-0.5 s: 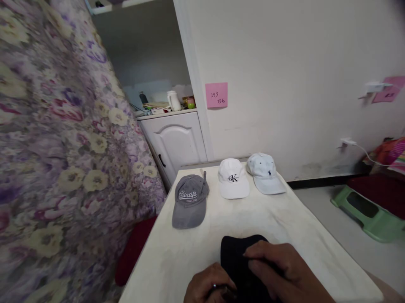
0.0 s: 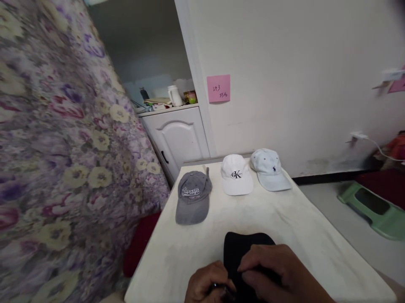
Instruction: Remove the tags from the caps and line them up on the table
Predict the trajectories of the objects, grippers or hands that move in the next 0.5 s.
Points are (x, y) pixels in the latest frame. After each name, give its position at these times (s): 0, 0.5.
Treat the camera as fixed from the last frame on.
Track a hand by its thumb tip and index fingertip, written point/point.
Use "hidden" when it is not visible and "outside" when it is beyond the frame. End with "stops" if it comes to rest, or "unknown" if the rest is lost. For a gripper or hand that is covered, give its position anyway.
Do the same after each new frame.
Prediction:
right hand: (245, 277)/(239, 286) (240, 288)/(237, 291)

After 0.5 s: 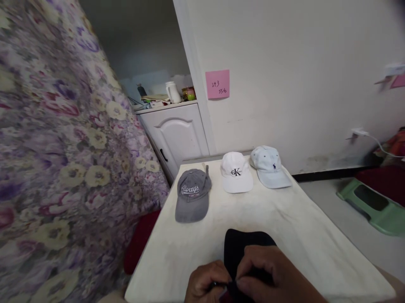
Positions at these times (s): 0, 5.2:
left hand: (229, 288)/(232, 298) outside
right hand: (240, 287)/(237, 290) (262, 291)/outside

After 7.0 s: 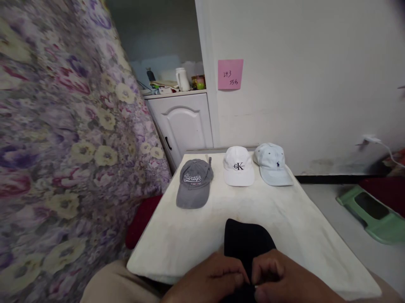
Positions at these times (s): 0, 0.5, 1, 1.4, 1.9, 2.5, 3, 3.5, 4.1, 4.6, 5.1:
left hand: (244, 282)/(245, 299) (243, 261)/(242, 296) (247, 284)/(251, 279) (235, 297)/(241, 253) (229, 280)/(240, 259) (230, 275)/(239, 257) (240, 268)/(247, 255) (250, 277)/(248, 263) (246, 274)/(245, 255) (248, 273)/(245, 256) (250, 273)/(245, 257)
right hand: outside/(260, 299) (254, 301)/(262, 295) (254, 275)/(258, 285) (258, 262)/(265, 276) (264, 268)/(258, 272) (281, 292)/(272, 277) (257, 275)/(259, 259) (255, 264)/(262, 268) (252, 257)/(257, 265) (250, 257)/(254, 263) (253, 253)/(256, 260)

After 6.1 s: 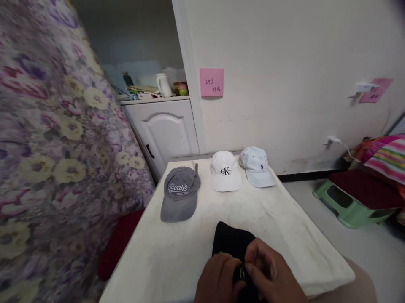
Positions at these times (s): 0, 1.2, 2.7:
left hand: (248, 284)/(239, 267) (245, 291)/(240, 273) (233, 286)/(234, 292)
right hand: (244, 266)/(249, 267) (248, 262)/(249, 260) (256, 291)/(258, 298)

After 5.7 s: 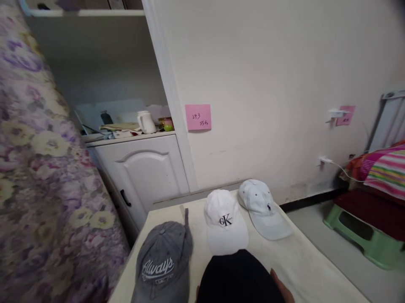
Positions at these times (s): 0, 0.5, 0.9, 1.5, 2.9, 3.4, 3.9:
dark navy baseball cap: hidden (245, 295) outside outside outside outside outside

